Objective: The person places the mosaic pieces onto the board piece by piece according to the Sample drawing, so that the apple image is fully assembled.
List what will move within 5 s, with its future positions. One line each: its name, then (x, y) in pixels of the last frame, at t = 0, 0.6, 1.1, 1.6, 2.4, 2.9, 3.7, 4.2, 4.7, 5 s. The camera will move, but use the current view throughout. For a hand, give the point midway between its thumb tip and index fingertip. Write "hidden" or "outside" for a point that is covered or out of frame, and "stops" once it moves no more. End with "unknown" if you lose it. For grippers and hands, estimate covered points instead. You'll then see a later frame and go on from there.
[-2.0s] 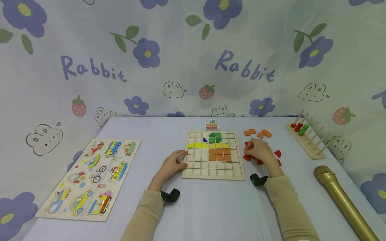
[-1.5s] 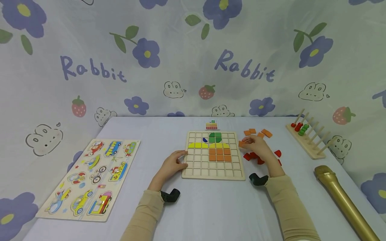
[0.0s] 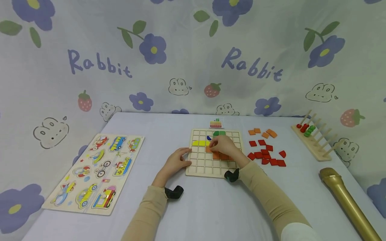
orange square tile: (273, 133) (273, 133) (273, 133) (274, 134) (248, 131) (210, 150) (209, 156) stops
right hand: (206, 149) (230, 135) (269, 133) (273, 136) (243, 131) (208, 152) (204, 158) (215, 147) (257, 132) (263, 135)

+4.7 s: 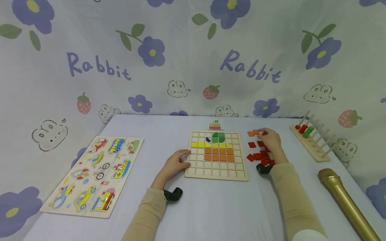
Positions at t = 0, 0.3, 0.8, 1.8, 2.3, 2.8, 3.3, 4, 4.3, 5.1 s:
orange square tile: (263, 135) (264, 136) (265, 135) (204, 146) (200, 150) stops
orange square tile: (251, 134) (251, 134) (251, 134) (251, 134) (251, 134) (251, 134) (251, 134) (252, 135) (250, 133) (202, 151)
right hand: (256, 133) (261, 136) (261, 137) (199, 146) (197, 150) (202, 145) (237, 133) (251, 136) (247, 133) (200, 149)

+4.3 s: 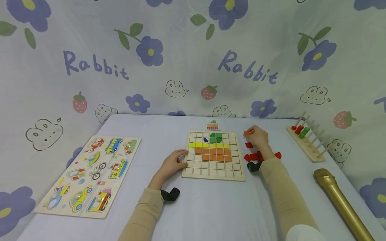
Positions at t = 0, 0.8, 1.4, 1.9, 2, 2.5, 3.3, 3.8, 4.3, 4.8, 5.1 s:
orange square tile: (247, 133) (199, 151) (197, 157) stops
orange square tile: (264, 133) (264, 133) (264, 133) (264, 133) (264, 133) (262, 131) (262, 133) (223, 132) (191, 148) stops
right hand: (245, 133) (198, 149) (195, 157) (223, 132) (233, 130) (260, 132) (261, 135) (219, 131) (188, 147) (188, 151) (198, 139)

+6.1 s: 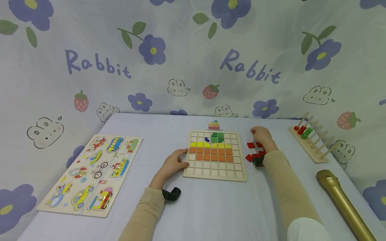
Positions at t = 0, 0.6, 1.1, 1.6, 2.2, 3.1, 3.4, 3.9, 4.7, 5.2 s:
orange square tile: (253, 132) (252, 133) (221, 135) (193, 154) stops
red square tile: (249, 158) (249, 158) (249, 158) (249, 158) (249, 158) (249, 158) (249, 158) (252, 156) (199, 158) (192, 162)
right hand: (251, 132) (248, 133) (216, 134) (188, 152) (188, 156) (240, 146) (250, 156) (248, 158) (196, 158) (188, 161)

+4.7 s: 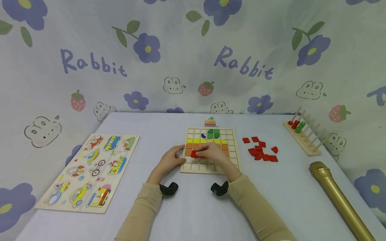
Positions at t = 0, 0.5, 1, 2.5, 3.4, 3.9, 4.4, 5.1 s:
red square tile: (195, 154) (188, 158) stops
red square tile: (259, 149) (259, 149) (259, 149) (260, 149) (207, 149) (196, 158) stops
right hand: (192, 154) (185, 157) (184, 158) (255, 151) (205, 147) (192, 158) (198, 153) (249, 150)

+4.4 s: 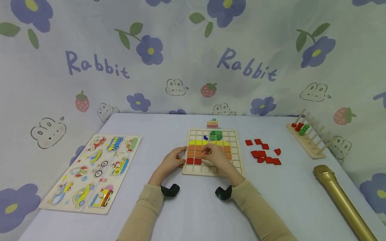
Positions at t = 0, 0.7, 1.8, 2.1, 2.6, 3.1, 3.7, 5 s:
red square tile: (256, 155) (256, 154) (238, 143) (220, 149) (205, 160) stops
right hand: (200, 155) (252, 152) (235, 143) (217, 148) (203, 160) (202, 161) (236, 148) (265, 154)

